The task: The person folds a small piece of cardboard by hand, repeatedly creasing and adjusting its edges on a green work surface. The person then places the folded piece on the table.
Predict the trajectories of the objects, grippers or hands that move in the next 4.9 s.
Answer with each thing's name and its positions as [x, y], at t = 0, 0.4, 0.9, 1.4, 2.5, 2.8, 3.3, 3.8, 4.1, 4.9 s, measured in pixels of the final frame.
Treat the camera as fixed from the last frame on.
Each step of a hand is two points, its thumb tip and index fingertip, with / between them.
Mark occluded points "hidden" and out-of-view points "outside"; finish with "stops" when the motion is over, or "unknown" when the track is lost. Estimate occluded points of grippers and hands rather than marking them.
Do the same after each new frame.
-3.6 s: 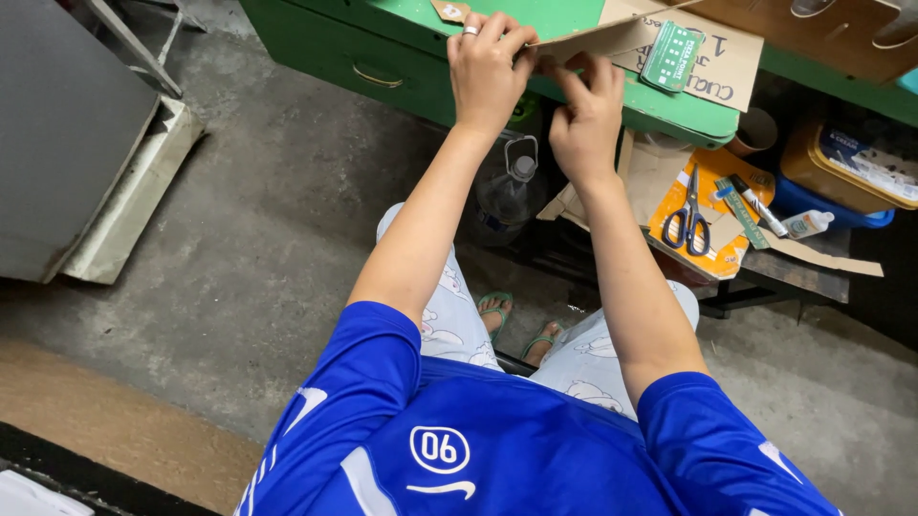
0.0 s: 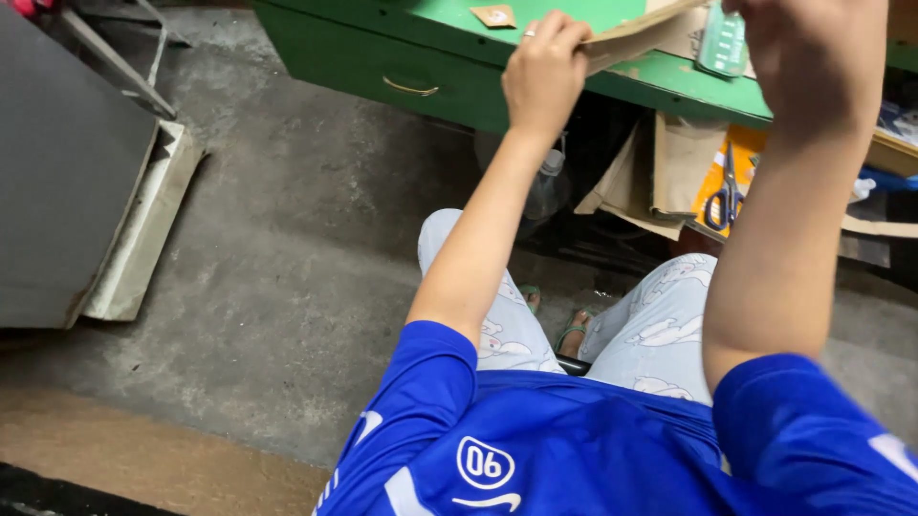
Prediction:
cardboard sign reading Cucumber Lemonade 10 Peso: [643, 30] [638, 39] [646, 40] [626, 43] [609, 47] [601, 50] [597, 50] [595, 46] [595, 46] [612, 34]
left hand: [575, 46]/[585, 45] [570, 51]/[580, 52] [571, 43]/[561, 54] [567, 48]/[561, 45] [563, 52]/[558, 48] [568, 49]/[562, 38] [567, 53]/[565, 30] [564, 55]/[567, 31] [557, 58]/[571, 19] [553, 66]/[575, 30]
right hand: [747, 27]/outside [650, 97]/[638, 55] [649, 99]/[625, 65] [643, 100]/[631, 50] [639, 97]/[624, 43] [631, 90]/[606, 40] [626, 95]/[600, 44] [623, 95]/[597, 57] [608, 89]/[580, 65] [615, 86]/[583, 61]

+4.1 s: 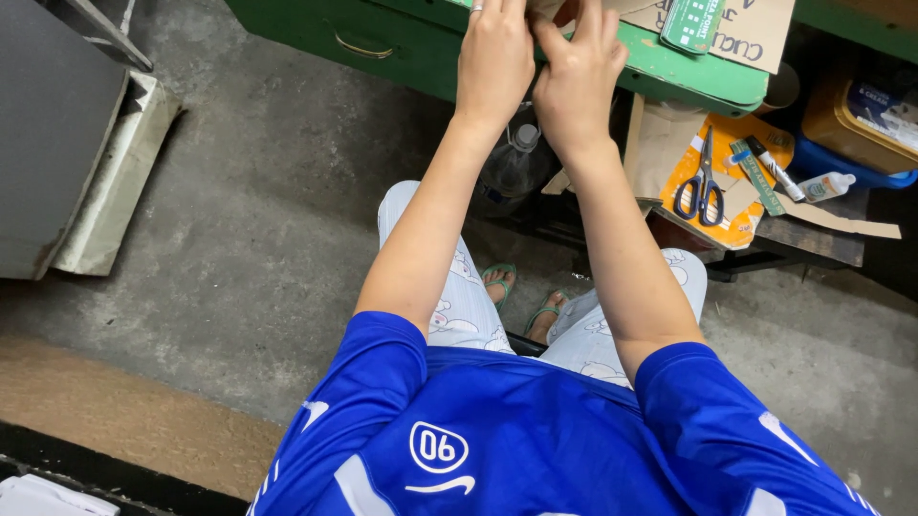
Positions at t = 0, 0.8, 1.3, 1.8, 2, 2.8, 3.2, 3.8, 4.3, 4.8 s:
cardboard sign reading Cucumber Lemonade 10 Peso: [554, 7] outside outside outside outside outside outside outside [625, 1] [624, 9]
left hand: [519, 19]/outside [513, 28]/outside [514, 30]/outside [518, 19]/[528, 11] [519, 10]/[528, 10] [518, 4]/outside [517, 2]/[526, 4] [510, 26]/[525, 12] [506, 29]/[525, 22] [504, 43]/[538, 15]
right hand: [562, 56]/[533, 27] [572, 53]/[538, 23] [589, 55]/[548, 17] [580, 53]/[544, 21] [580, 51]/[540, 23] [577, 55]/[553, 16] [568, 53]/[543, 13] [618, 103]/[597, 79] [590, 212]/[579, 190] [584, 221]/[581, 195]

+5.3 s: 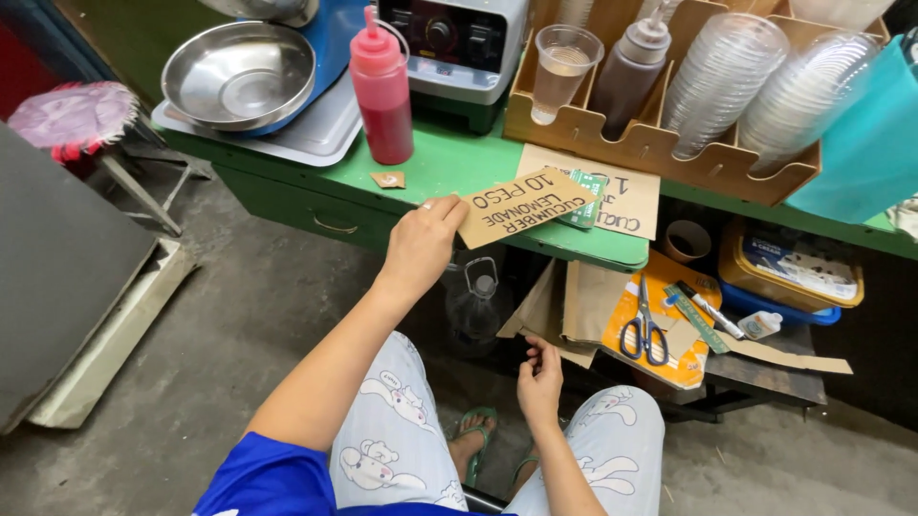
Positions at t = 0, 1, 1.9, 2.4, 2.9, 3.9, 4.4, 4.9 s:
left hand: [439, 228]/[458, 213] [445, 234]/[463, 209] [427, 217]/[461, 202] [433, 209]/[443, 219] [439, 202]/[445, 209] [436, 212]/[461, 212] [421, 217]/[435, 201] [420, 224]/[435, 211]
right hand: [531, 365]/[527, 338] [526, 369]/[522, 347] [529, 370]/[528, 351] [531, 371]/[530, 352] [526, 375]/[522, 363] [495, 213]/[479, 148] [483, 208]/[462, 146] [472, 195]/[455, 134]

